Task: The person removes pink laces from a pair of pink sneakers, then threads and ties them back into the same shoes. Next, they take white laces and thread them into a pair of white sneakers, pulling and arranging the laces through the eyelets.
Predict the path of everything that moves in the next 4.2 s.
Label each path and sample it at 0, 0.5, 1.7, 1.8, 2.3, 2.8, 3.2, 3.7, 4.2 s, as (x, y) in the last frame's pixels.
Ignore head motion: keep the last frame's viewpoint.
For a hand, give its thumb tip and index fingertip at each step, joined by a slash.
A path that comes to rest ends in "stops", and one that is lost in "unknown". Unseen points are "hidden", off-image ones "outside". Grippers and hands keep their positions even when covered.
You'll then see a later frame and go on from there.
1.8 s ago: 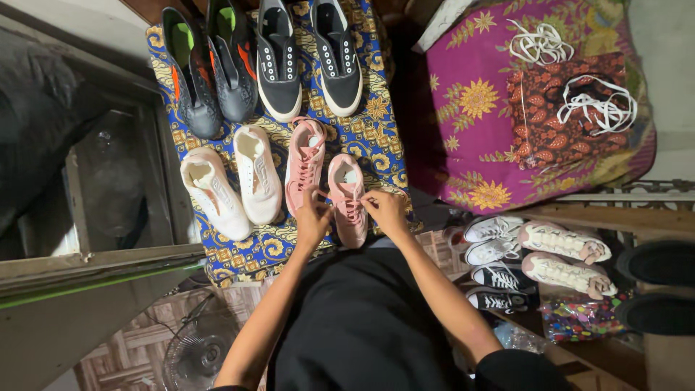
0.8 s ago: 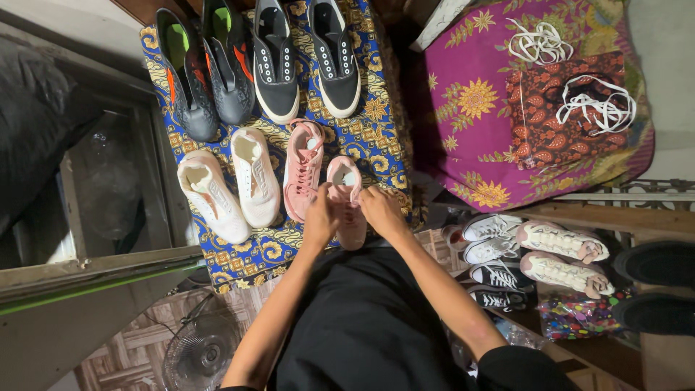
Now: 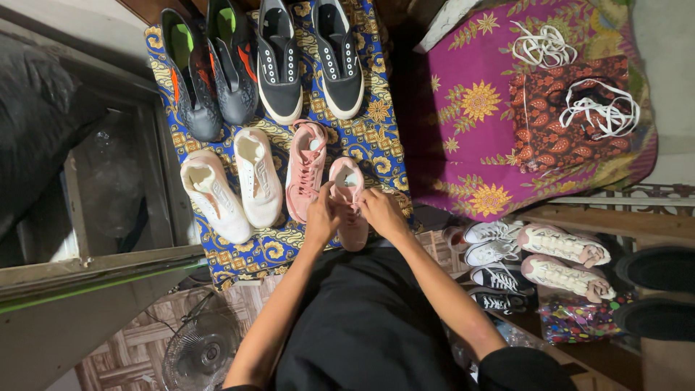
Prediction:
pink sneaker: (349, 204) (349, 204) (348, 202) (347, 201) (353, 201) (345, 196) (346, 194) (344, 176) (339, 171)
pink shoelace: (349, 210) (349, 208) (344, 199) (343, 199) (347, 198) (352, 196) (356, 191) (350, 165) (346, 161)
left hand: (338, 208)/(333, 180) (340, 205)/(347, 181) (343, 203)/(341, 197) (344, 198)/(341, 192) (345, 193)/(340, 186) (344, 186)/(340, 177) (338, 176)/(337, 170) (338, 160)/(327, 157) (334, 160)/(326, 154)
right hand: (359, 203)/(362, 200) (362, 202)/(365, 201) (362, 193)/(350, 178) (364, 191)/(350, 177) (366, 192)/(357, 185) (362, 192)/(358, 186) (356, 185)/(353, 180) (345, 161)/(345, 159) (342, 153)/(341, 148)

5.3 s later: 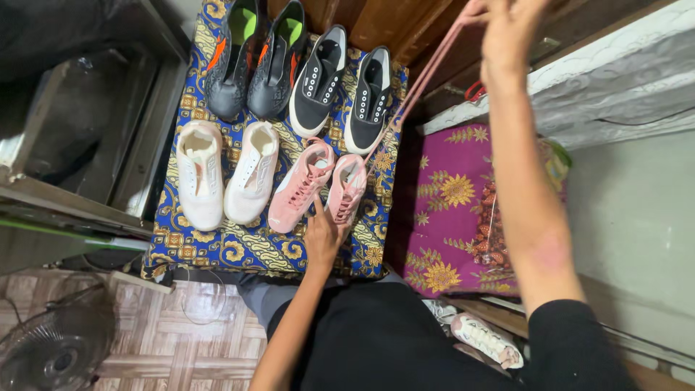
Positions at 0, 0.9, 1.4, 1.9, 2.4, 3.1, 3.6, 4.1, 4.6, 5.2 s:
pink sneaker: (345, 195) (358, 211) stops
pink shoelace: (410, 100) (401, 141) (377, 171) (359, 194) stops
left hand: (345, 227)/(311, 197) (348, 202)/(355, 197) (344, 200)/(349, 195) (347, 195)/(347, 190) (338, 202)/(344, 195) (342, 203)/(351, 198) (339, 198)/(349, 190) (335, 203)/(340, 197) (340, 212)/(343, 200) (341, 198)/(351, 188)
right hand: outside (484, 122)/(525, 87) (452, 327)/(457, 306) (367, 207)/(367, 201) (364, 212)/(365, 205) (358, 216)/(359, 204) (355, 208)/(359, 202) (352, 207)/(354, 203) (350, 207)/(354, 205) (361, 192)/(359, 178)

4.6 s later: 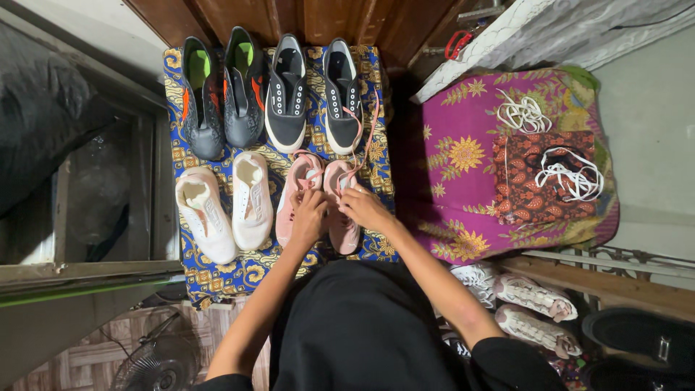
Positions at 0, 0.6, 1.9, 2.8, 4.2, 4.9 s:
pink shoelace: (344, 192) (345, 194) (352, 178) (348, 190) (371, 182) (373, 179)
left hand: (333, 216)/(331, 205) (329, 203)/(336, 190) (338, 203)/(339, 194) (338, 187)/(336, 190) (373, 187)/(382, 187) (371, 199)/(383, 186)
right hand: (340, 209)/(343, 206) (347, 190)/(341, 177) (354, 186)/(354, 174) (376, 200)/(380, 195) (377, 182)/(378, 146) (403, 179)/(395, 185)

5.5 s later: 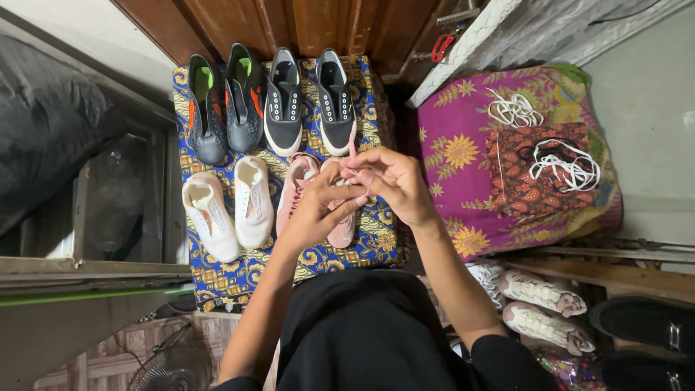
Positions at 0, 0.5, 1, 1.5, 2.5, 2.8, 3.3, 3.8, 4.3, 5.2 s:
pink sneaker: (341, 211) (341, 211) (341, 211) (341, 211) (341, 211) (341, 211) (341, 211) (341, 211) (341, 211) (331, 189)
pink shoelace: (352, 163) (348, 162) (354, 167) (344, 166) (349, 188) (347, 185) (356, 190) (345, 199) (333, 197) (331, 185)
left hand: (363, 205)/(367, 193) (350, 182)/(356, 166) (354, 189)/(356, 170) (368, 203)/(363, 187) (270, 156)/(266, 148) (223, 168)/(221, 169) (242, 194)/(235, 177) (247, 199)/(253, 196) (316, 198)/(315, 199) (321, 187)/(316, 179)
right hand: (364, 174)/(354, 167) (359, 177)/(363, 158) (335, 170)/(347, 154) (345, 163)/(355, 160) (436, 158)/(436, 145) (478, 170)/(479, 165) (475, 182)/(481, 178) (450, 169)/(454, 165) (349, 185)/(349, 184) (343, 184)/(343, 180)

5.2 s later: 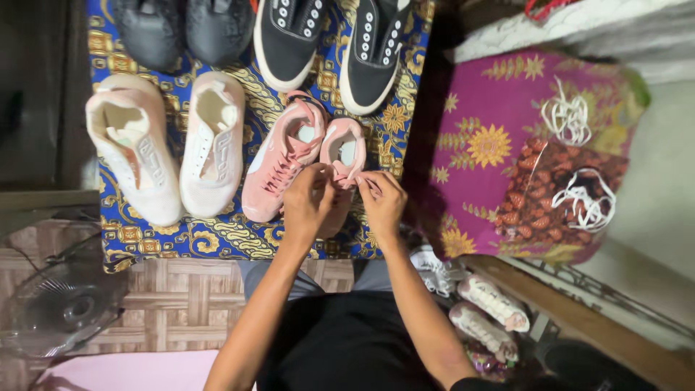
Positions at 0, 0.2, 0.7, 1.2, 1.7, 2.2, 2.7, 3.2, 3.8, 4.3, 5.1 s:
pink sneaker: (340, 176) (338, 178) (336, 190) (337, 187) (336, 190) (341, 201) (341, 206) stops
pink shoelace: (343, 179) (341, 182) (339, 197) (336, 193) (337, 196) (341, 212) (341, 218) (340, 216) (345, 216) stops
left hand: (329, 181)/(325, 167) (327, 181)/(321, 168) (332, 187)/(330, 174) (340, 170)/(330, 168) (335, 175)/(330, 172) (339, 195)/(340, 188) (337, 204)/(342, 197) (340, 201)/(342, 188) (333, 202)/(340, 195) (333, 210)/(339, 207) (334, 209)/(338, 196)
right hand: (359, 179)/(362, 174) (356, 178)/(357, 173) (354, 186)/(349, 175) (350, 179)/(346, 170) (357, 174)/(358, 173) (351, 204)/(349, 193) (349, 206)/(348, 199) (352, 198)/(352, 191) (355, 192)/(354, 185) stops

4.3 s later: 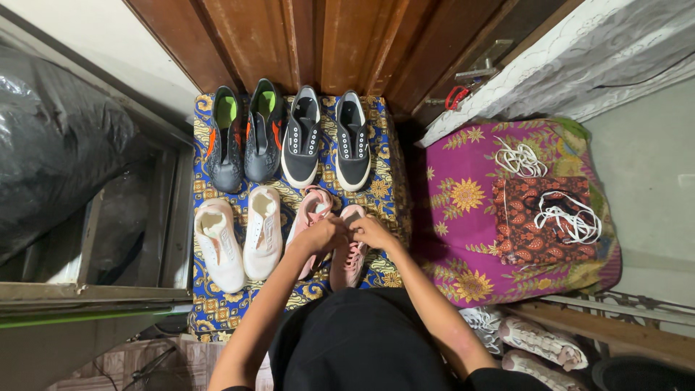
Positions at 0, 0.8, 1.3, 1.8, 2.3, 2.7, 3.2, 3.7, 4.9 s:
pink sneaker: (349, 250) (349, 250) (350, 252) (350, 251) (351, 252) (358, 248) (357, 248) (368, 248) (375, 250)
pink shoelace: (353, 252) (353, 252) (351, 252) (352, 251) (352, 249) (362, 245) (361, 245) (370, 243) (393, 210)
left hand: (341, 244)/(345, 242) (342, 243)/(343, 233) (355, 235)/(346, 234) (344, 232)/(344, 229) (350, 232)/(345, 230) (353, 233)/(349, 227) (355, 234)/(346, 223) (366, 230)/(357, 227) (379, 287)/(346, 256)
right hand: (355, 236)/(351, 227) (356, 234)/(354, 228) (361, 238)/(361, 233) (363, 244)/(356, 236) (359, 234)/(357, 228) (358, 226)/(359, 221) (359, 230)/(359, 226) (371, 228)/(365, 222) (417, 157)/(415, 161)

